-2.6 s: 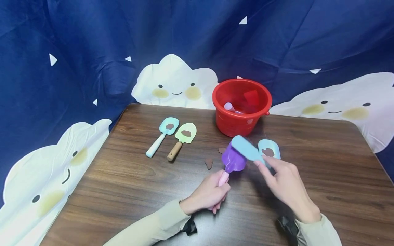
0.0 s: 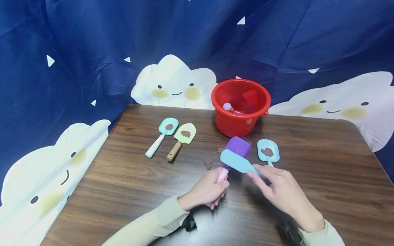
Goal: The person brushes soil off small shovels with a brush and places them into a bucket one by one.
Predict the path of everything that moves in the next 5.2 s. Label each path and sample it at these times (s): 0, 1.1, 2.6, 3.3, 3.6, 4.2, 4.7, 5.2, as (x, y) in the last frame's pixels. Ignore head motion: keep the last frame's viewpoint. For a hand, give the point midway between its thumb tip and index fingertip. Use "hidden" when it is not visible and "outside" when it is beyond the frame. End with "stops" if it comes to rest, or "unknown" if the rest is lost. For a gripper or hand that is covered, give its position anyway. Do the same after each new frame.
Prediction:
light blue brush: (239, 163) (270, 150) (284, 151) (293, 149) (297, 148) stops
purple shovel with pink handle: (231, 159) (230, 152) (246, 111) (233, 109) stops
left hand: (231, 184) (230, 172) (248, 120) (243, 128) (254, 148) (280, 188) (277, 182) (279, 174)
right hand: (254, 171) (284, 159) (297, 161) (307, 160) (311, 159) stops

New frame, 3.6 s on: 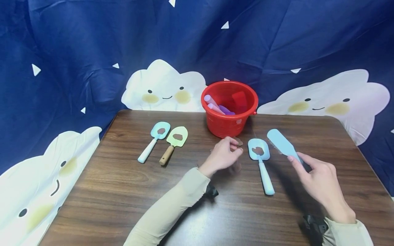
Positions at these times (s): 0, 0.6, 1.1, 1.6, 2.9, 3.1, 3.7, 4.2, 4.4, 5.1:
light blue brush: (284, 146) (286, 146) (284, 147) (284, 147) (240, 151) (232, 154) (225, 158) (226, 154) (228, 151) (230, 144)
light blue square-bladed shovel: (260, 161) (260, 161) (261, 161) (261, 160) (218, 166) (214, 164) (216, 165) stops
left hand: (244, 147) (270, 186) (268, 180) (269, 172) (226, 184) stops
right hand: (298, 155) (300, 156) (298, 157) (298, 157) (252, 155) (245, 158) (239, 161) (240, 160) (241, 157) (243, 150)

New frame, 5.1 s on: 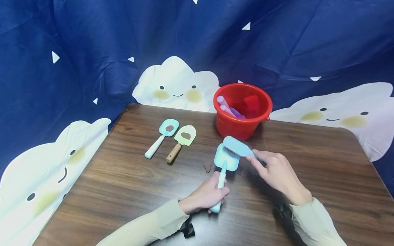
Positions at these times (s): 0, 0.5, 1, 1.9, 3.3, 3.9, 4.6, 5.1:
light blue brush: (240, 148) (243, 149) (239, 156) (245, 152) (238, 165) (252, 147) (235, 169) (244, 154)
left hand: (230, 187) (233, 189) (231, 187) (232, 191) (230, 193) stops
right hand: (254, 156) (256, 158) (253, 161) (259, 160) (252, 172) (264, 155) (249, 175) (257, 160)

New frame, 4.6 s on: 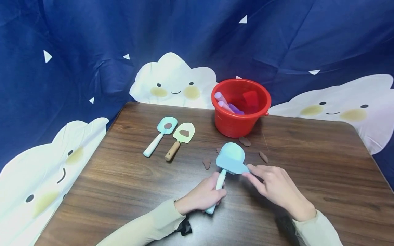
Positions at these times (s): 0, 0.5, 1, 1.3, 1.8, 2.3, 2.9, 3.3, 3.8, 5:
light blue brush: (234, 165) (243, 150) (230, 162) (231, 165) (243, 149) (233, 164) (239, 155) (244, 147) (234, 164) (266, 143)
left hand: (229, 189) (228, 191) (226, 187) (227, 188) (229, 191) (229, 188) (228, 190) (229, 189) (230, 188) (226, 179)
right hand: (249, 171) (257, 156) (244, 168) (246, 173) (257, 157) (249, 170) (254, 161) (257, 156) (250, 169) (279, 152)

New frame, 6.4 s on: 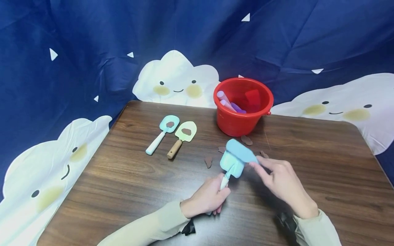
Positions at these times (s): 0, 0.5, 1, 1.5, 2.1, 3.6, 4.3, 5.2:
light blue brush: (243, 153) (238, 160) (250, 152) (234, 161) (232, 155) (241, 147) (236, 150) (234, 163)
light blue square-bladed shovel: (228, 175) (227, 172) (227, 173) (227, 173) (227, 172) (222, 168) (224, 170) (217, 165)
left hand: (231, 190) (233, 187) (232, 189) (233, 187) (233, 187) (227, 184) (227, 186) (222, 182)
right hand: (257, 161) (253, 167) (263, 162) (249, 167) (247, 161) (254, 156) (251, 157) (250, 169)

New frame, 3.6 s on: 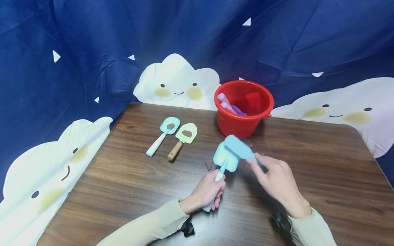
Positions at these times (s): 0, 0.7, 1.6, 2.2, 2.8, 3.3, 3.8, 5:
light blue brush: (241, 149) (236, 152) (235, 165) (251, 151) (258, 152) (261, 151) (258, 149) (257, 149)
light blue square-bladed shovel: (222, 170) (225, 173) (218, 167) (221, 172) (224, 154) (236, 112) (242, 108) (236, 112)
left hand: (227, 186) (228, 189) (222, 184) (223, 188) (224, 162) (230, 123) (237, 117) (180, 138)
right hand: (255, 158) (251, 160) (250, 171) (265, 157) (272, 159) (276, 158) (273, 157) (271, 156)

